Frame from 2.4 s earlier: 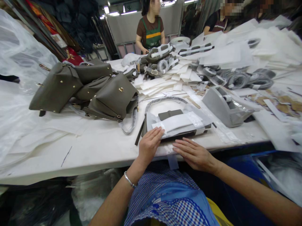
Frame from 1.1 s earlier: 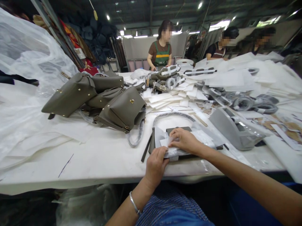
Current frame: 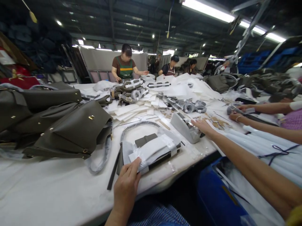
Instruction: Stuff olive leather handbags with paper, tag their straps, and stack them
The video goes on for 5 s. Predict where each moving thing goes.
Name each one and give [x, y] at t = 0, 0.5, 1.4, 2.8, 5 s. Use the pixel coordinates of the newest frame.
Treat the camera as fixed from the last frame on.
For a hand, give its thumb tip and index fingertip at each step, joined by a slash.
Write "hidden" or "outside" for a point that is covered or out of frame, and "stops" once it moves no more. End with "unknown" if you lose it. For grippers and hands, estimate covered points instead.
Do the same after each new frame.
strip of clear tape: hidden [201, 130] [215, 142] [134, 155] hidden
left hand: [136, 169]/[140, 159] [137, 169]/[140, 159] [138, 169]/[140, 159] [139, 170]/[141, 165] [118, 158]/[117, 153]
right hand: [191, 121]/[192, 126] [212, 122]/[205, 127] [217, 140]/[211, 139] [138, 156]/[140, 153] [164, 135]/[164, 128]

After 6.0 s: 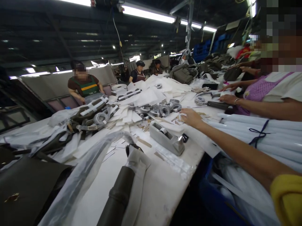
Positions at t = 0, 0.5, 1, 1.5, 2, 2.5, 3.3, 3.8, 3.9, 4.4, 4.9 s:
brown hang tag with string: hidden [188, 115] [189, 102] [176, 176] [191, 180] [192, 189] [159, 195] [152, 199] [149, 197] [157, 225] outside
right hand: [180, 116]/[177, 115] [187, 114]/[187, 114] [185, 93]/[185, 95] [175, 150]/[175, 154] [196, 150]/[193, 152] [202, 155]/[201, 159] [188, 186]/[180, 182] [167, 203]/[165, 187] [170, 197]/[170, 186] [189, 183]/[186, 182] [184, 192]/[182, 190]

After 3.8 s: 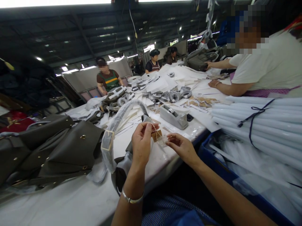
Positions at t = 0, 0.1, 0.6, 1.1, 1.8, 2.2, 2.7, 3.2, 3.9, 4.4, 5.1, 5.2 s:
brown hang tag with string: [157, 136] [155, 134] [158, 141] [159, 140] [161, 141] [155, 142] [152, 144] [163, 147] [158, 162] [145, 149] [125, 155] [126, 155]
left hand: [150, 123]/[153, 126] [148, 123]/[150, 126] [157, 129]/[156, 127] [155, 126]/[153, 122] [160, 126]/[158, 123] [154, 124]/[152, 120] [153, 125]/[151, 121] [154, 127]/[151, 124] [143, 137]/[145, 133] [92, 151]/[91, 144] [114, 150]/[116, 154] [112, 150]/[113, 155]
right hand: [166, 143]/[167, 138] [169, 141]/[170, 138] [182, 133]/[180, 132] [179, 139]/[177, 138] [166, 144]/[165, 144] [171, 148]/[172, 144] [165, 150]/[166, 150] [163, 147]/[165, 148] [158, 153]/[157, 159] [134, 145]/[135, 146] [113, 151]/[119, 159] [114, 151]/[116, 155]

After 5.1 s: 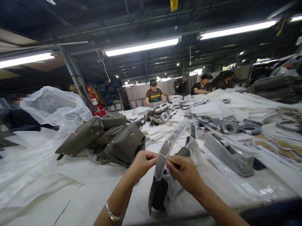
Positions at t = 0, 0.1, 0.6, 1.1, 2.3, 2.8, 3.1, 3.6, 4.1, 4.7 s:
brown hang tag with string: [174, 169] [174, 170] [173, 189] [165, 185] [159, 171] [162, 169] [161, 169] [155, 170] [154, 175] [154, 180]
left hand: [165, 159]/[164, 164] [163, 159]/[161, 163] [141, 165]/[142, 170] [153, 169]/[156, 165] [147, 166]/[146, 156] [149, 178]/[151, 179] [149, 178]/[153, 175] [151, 171]/[152, 164] [155, 175]/[155, 164] [149, 182]/[132, 163]
right hand: [165, 160]/[166, 170] [166, 161]/[164, 165] [176, 188]/[168, 178] [168, 185]/[160, 182] [161, 172]/[158, 171] [163, 170]/[160, 169] [163, 170]/[159, 168] [158, 171]/[155, 170] [159, 173]/[155, 168] [165, 163]/[159, 157]

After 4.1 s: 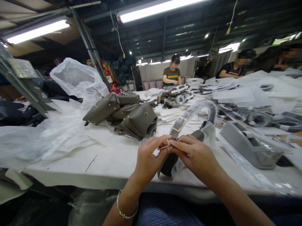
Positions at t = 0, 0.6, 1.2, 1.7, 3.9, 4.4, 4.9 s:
olive handbag wrapped in white paper: [188, 146] [188, 146] [188, 146] [185, 141] [178, 83] [175, 86] [175, 86]
brown hang tag with string: [168, 148] [167, 152] [170, 150] [162, 159] hidden hidden hidden
olive handbag with gold clasp: [140, 121] [140, 121] [140, 121] [140, 121] [140, 121] [140, 121] [151, 127]
left hand: [169, 147]/[171, 138] [162, 152]/[148, 134] [162, 152]/[159, 139] [155, 162]/[150, 152] [177, 81]/[176, 83] [167, 105]/[164, 101] unknown
right hand: [173, 147]/[169, 142] [181, 139]/[175, 133] [179, 142]/[175, 133] [177, 141]/[175, 133] unknown

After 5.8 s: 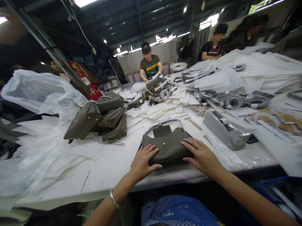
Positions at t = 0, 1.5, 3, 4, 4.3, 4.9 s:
olive handbag with gold clasp: [166, 146] [151, 143] stops
white wrapping sheet: hidden hidden [75, 151] hidden hidden [106, 153]
left hand: [161, 168]/[159, 150] [157, 163]/[164, 156] [119, 149]/[119, 145] unknown
right hand: [186, 155]/[181, 143] [182, 158]/[170, 152] [162, 142]/[159, 136] [167, 141]/[159, 140] [164, 140]/[159, 140] [161, 141]/[160, 139]

